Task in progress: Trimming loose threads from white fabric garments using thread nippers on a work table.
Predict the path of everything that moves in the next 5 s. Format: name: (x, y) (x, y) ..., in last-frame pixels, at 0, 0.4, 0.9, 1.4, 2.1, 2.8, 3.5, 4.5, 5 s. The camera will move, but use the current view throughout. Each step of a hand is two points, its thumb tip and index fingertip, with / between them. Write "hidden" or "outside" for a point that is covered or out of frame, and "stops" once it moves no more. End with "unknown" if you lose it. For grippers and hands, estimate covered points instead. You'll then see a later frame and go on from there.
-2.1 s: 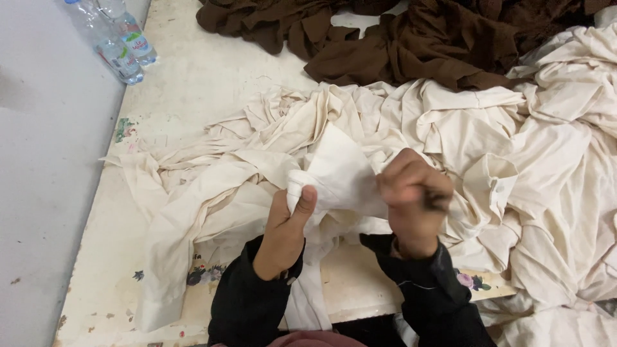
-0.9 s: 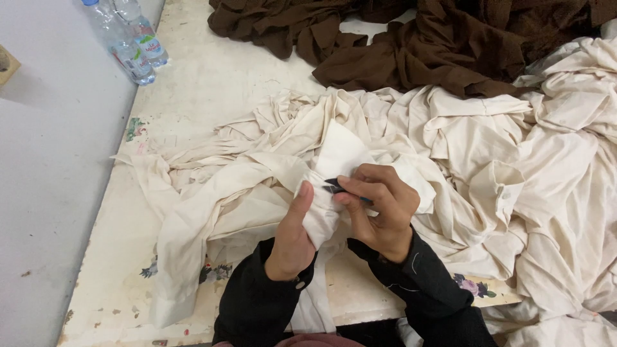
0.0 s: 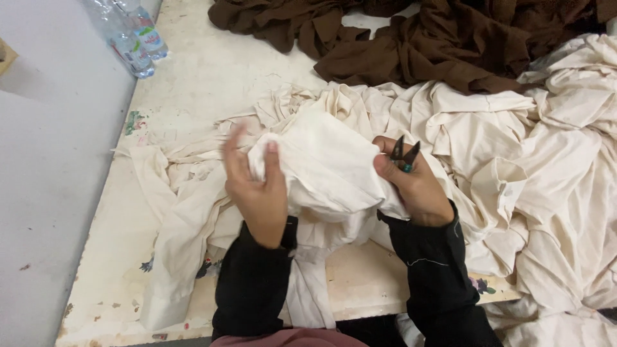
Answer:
white shirt with collar label: (323, 191) (341, 200) (326, 198) (339, 207) (331, 202) (329, 204) (320, 202) (335, 198) (327, 202)
black and teal thread nippers: (405, 157) (393, 151) (420, 185) (397, 173) (397, 192) (362, 188) (368, 187) (386, 187) (376, 187)
left hand: (277, 142)/(263, 132) (345, 173)/(349, 190) (291, 153)/(314, 146) (332, 166)/(328, 150) (317, 164)/(324, 192) (319, 168)/(316, 194) (304, 162)/(306, 185) (364, 204)/(343, 204) (350, 223)/(332, 216)
right hand: (370, 153)/(367, 154) (368, 145)/(369, 143) (389, 188)/(395, 161) (360, 168)/(362, 175) (389, 217)/(376, 185) (345, 193)/(345, 183) (340, 201)/(337, 177) (349, 192)/(351, 200) (363, 171)/(363, 191)

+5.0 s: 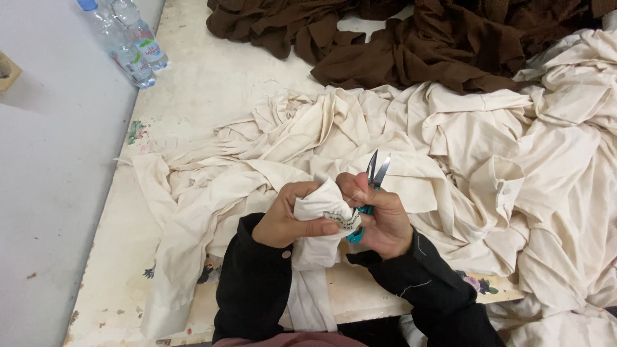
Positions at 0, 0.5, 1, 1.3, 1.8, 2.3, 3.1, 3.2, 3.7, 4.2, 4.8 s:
white shirt with collar label: (320, 207) (316, 194) (318, 193) (317, 192) (318, 205) (307, 209) (312, 207) (312, 206) (316, 202) (329, 206) (328, 213)
black and teal thread nippers: (369, 191) (357, 211) (356, 206) (352, 203) (393, 178) (372, 215) (380, 200) (379, 199) (374, 212) (373, 186) (371, 190)
left hand: (343, 228)/(325, 221) (338, 215)/(335, 198) (335, 216)/(333, 188) (333, 215)/(331, 184) (321, 201)/(309, 176) (294, 199)/(273, 182) (296, 196)/(275, 180) (291, 190)/(275, 172) (302, 192)/(303, 175) (327, 205)/(326, 179) (310, 191)/(296, 183)
right hand: (356, 175)/(357, 195) (347, 218)/(350, 189) (341, 208)/(338, 193) (337, 205)/(336, 193) (358, 172)/(356, 180) (356, 215)/(357, 206) (346, 190)/(347, 187) (354, 202)/(352, 177) (343, 211)/(341, 205) (333, 188)/(334, 174) (339, 198)/(338, 176)

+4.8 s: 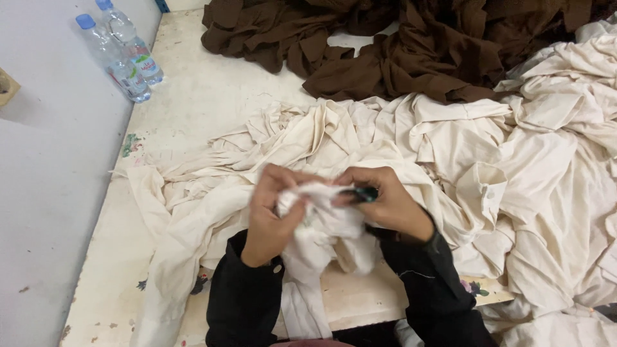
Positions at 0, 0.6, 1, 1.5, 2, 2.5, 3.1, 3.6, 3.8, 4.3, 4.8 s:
white shirt with collar label: (320, 217) (300, 213) (302, 213) (294, 209) (312, 205) (305, 209) (308, 207) (306, 203) (306, 201) (305, 203) (305, 206)
black and teal thread nippers: (361, 194) (331, 208) (345, 206) (351, 186) (389, 167) (377, 200) (380, 176) (371, 172) (356, 180) (340, 181) (365, 182)
left hand: (303, 195)/(289, 188) (279, 170)/(297, 171) (281, 179)/(296, 166) (266, 167)/(250, 151) (290, 178)/(290, 180) (289, 173)/(297, 171) (281, 178)/(286, 166) (284, 182)/(290, 169) (282, 186)/(290, 171) (281, 190)/(290, 175) (282, 193)/(292, 179)
right hand: (331, 203)/(329, 181) (308, 211)/(304, 191) (315, 201)/(317, 184) (324, 200)/(323, 190) (363, 178)/(363, 177) (339, 193)/(339, 184) (340, 175)/(343, 168) (356, 182)/(363, 159) (341, 186)/(347, 165) (333, 182)/(333, 174) (340, 184)/(352, 171)

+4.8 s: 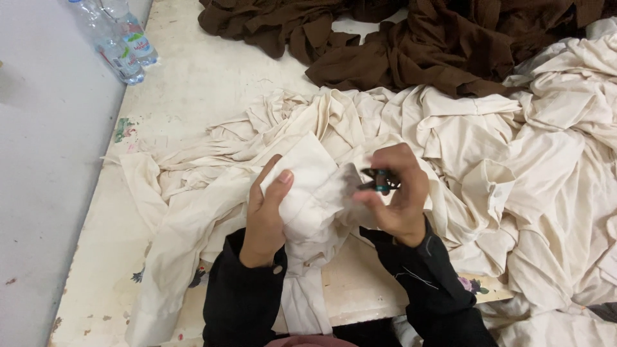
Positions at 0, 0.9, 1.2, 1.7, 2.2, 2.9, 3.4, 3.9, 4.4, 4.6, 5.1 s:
white shirt with collar label: (310, 202) (333, 206) (336, 212) (334, 201) (338, 204) (328, 204) (323, 207) (324, 208) (329, 209) (327, 212) (328, 198)
black and teal thread nippers: (378, 180) (389, 169) (377, 184) (429, 202) (428, 194) (369, 177) (366, 179) (363, 183) (387, 216) (370, 209) (411, 182)
left hand: (287, 189)/(297, 173) (335, 179)/(334, 163) (357, 199)/(361, 170) (332, 174)/(335, 191) (338, 185)/(327, 202) (325, 183)/(317, 197) (325, 185)/(317, 196) (328, 184)/(318, 197) (322, 176)/(326, 199) (319, 174)/(327, 198) (346, 207)/(325, 182)
right hand: (352, 182)/(364, 168) (354, 168)/(356, 174) (343, 191)/(348, 195) (396, 190)/(385, 203) (380, 187)/(378, 204) (356, 186)/(356, 174) (355, 186)/(357, 175) (355, 188)/(356, 177) (346, 206)/(349, 201) (340, 197)/(343, 200) (375, 183)/(382, 176)

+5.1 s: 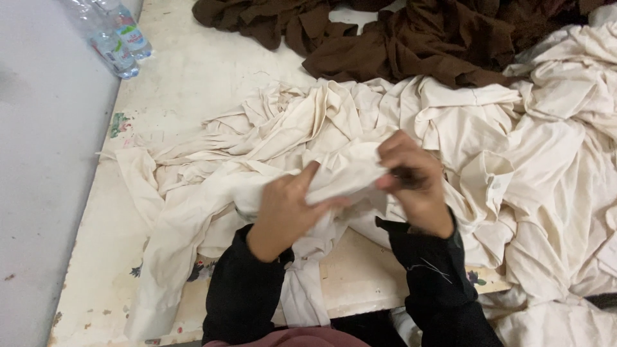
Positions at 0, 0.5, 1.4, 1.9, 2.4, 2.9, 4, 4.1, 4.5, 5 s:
white shirt with collar label: (323, 193) (321, 192) (287, 243) (262, 237) (288, 199) (304, 249) (280, 249) (279, 248) (281, 243) (285, 251)
black and teal thread nippers: (407, 176) (534, 120) (340, 244) (357, 200) (579, 155) (487, 207) (495, 202) (510, 199) (538, 192) (417, 230)
left hand: (341, 202)/(320, 177) (224, 187)/(215, 197) (258, 167)/(264, 124) (98, 14)/outside (106, 164)/(94, 152) (136, 294)/(126, 283) (151, 278)/(143, 315) (147, 276)/(147, 299) (74, 268)/(82, 277) (217, 261)/(224, 241)
right hand: (371, 177)/(378, 170) (516, 104)/(506, 112) (301, 264)/(305, 180) (330, 199)/(340, 173) (566, 155)/(561, 129) (469, 210)/(471, 211) (476, 198)/(474, 198) (490, 200)/(482, 197) (511, 195)/(515, 195) (389, 241)/(394, 237)

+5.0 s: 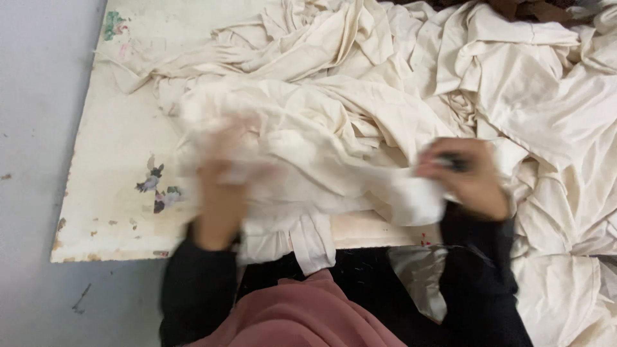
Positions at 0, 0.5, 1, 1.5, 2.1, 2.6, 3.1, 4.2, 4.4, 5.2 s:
white shirt with collar label: (308, 169) (306, 174) (294, 155) (297, 157) (298, 161) (299, 166) (302, 163) (306, 158) (306, 158) (317, 175)
black and teal thread nippers: (453, 162) (422, 169) (403, 177) (407, 194) (398, 193) (397, 219) (399, 226) (385, 219) (417, 214) (577, 76)
left hand: (236, 169)/(244, 148) (312, 176)/(315, 175) (346, 194)/(353, 178) (331, 191)/(343, 183) (334, 200)/(345, 192) (332, 203)/(359, 192) (334, 209)/(357, 216) (342, 210)/(364, 212) (347, 214)/(365, 213) (191, 89)/(198, 85)
right hand: (419, 172)/(425, 168) (387, 186)/(388, 176) (361, 183)/(368, 173) (390, 197)/(411, 178) (380, 185)/(390, 192) (368, 200)/(360, 198) (357, 219)/(357, 207) (376, 220)/(375, 208) (396, 233)/(394, 189) (558, 73)/(557, 61)

